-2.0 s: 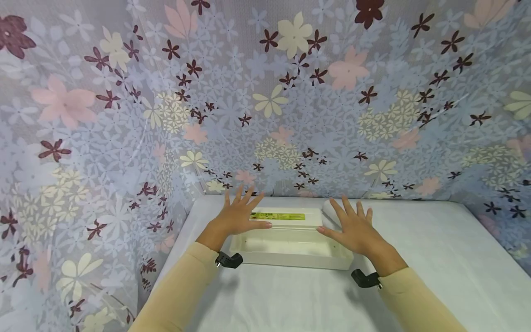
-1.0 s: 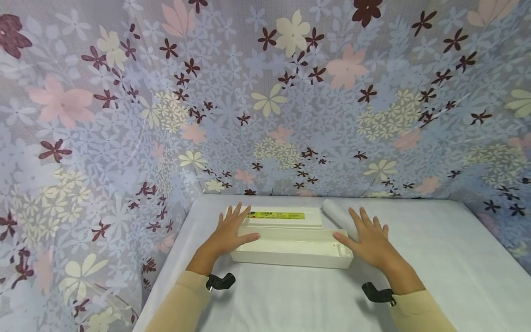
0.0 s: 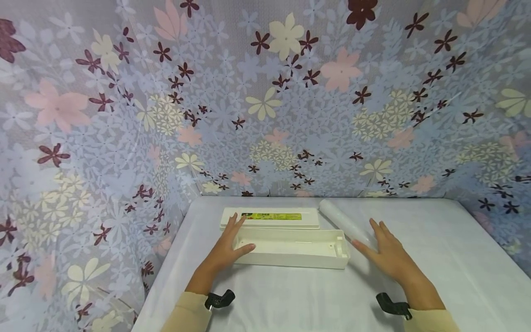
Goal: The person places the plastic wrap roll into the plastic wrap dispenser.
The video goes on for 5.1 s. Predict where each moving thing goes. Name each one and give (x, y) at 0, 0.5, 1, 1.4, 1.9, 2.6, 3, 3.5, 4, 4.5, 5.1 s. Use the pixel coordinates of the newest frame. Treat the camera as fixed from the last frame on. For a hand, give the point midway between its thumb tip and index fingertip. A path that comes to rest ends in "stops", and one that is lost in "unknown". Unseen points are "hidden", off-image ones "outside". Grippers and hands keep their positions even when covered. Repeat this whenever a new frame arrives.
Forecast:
plastic wrap roll: (355, 231) (355, 231) (355, 231) (355, 231) (355, 231) (355, 231) (350, 228) (341, 235) (335, 241) (327, 246) (337, 241)
left hand: (256, 229) (255, 234) (250, 236) stops
right hand: (368, 228) (380, 236) (391, 243) (396, 249) (400, 252) (395, 257) (393, 258) (393, 260) (394, 260) (395, 258) (404, 253)

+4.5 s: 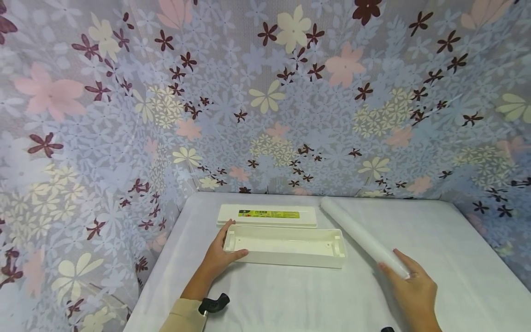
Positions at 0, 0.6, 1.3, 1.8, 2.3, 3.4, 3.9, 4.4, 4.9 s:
plastic wrap roll: (363, 236) (372, 231) (375, 220) (374, 212) (371, 209) (362, 207) (358, 207) (353, 207) (343, 208)
right hand: (393, 254) (402, 250) (407, 240) (406, 233) (404, 226) (396, 224) (392, 223) (389, 222) (380, 221)

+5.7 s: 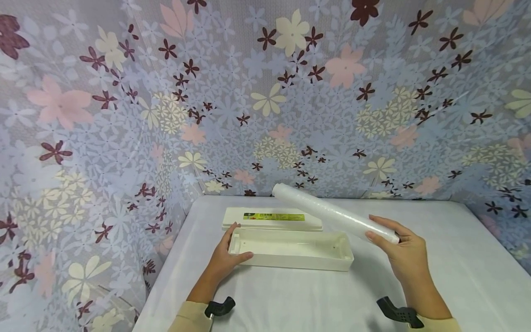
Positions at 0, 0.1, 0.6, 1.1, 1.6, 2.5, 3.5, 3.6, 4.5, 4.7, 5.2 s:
plastic wrap roll: (334, 213) (332, 214) (324, 217) (319, 220) (313, 224) (302, 233) (296, 238) (295, 239) (292, 241) stops
right hand: (375, 223) (373, 222) (365, 223) (361, 224) (357, 225) (345, 230) (337, 231) (336, 231) (332, 232) stops

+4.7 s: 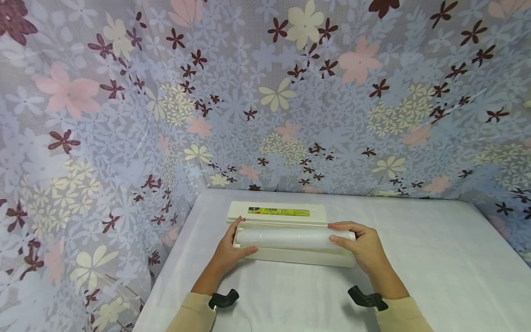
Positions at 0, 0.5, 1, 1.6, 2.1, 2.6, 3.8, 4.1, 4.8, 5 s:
right hand: (337, 230) (335, 229) (336, 231) (336, 234) (335, 236) (334, 238) (333, 242) (338, 239) (350, 238) (351, 238)

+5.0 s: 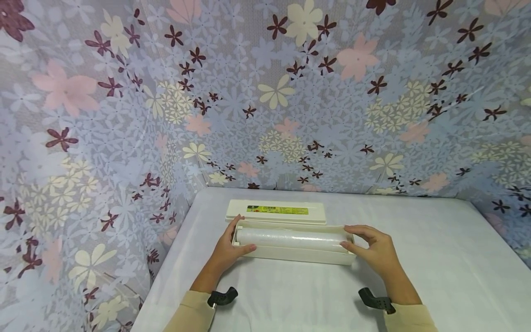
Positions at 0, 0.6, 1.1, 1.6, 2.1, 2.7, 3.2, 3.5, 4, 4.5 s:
left hand: (255, 228) (255, 228) (255, 228) (256, 228) (256, 228) (233, 201) (240, 205) (244, 207) (249, 207) (252, 206)

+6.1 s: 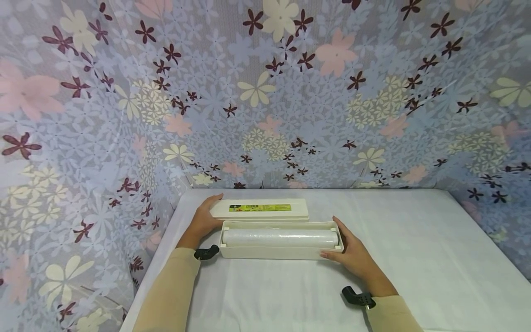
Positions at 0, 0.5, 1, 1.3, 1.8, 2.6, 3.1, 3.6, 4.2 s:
white dispenser lid with yellow label: (259, 209) (260, 209) (261, 209) (260, 207) (261, 206) (259, 203) (263, 203) (266, 205) (270, 209)

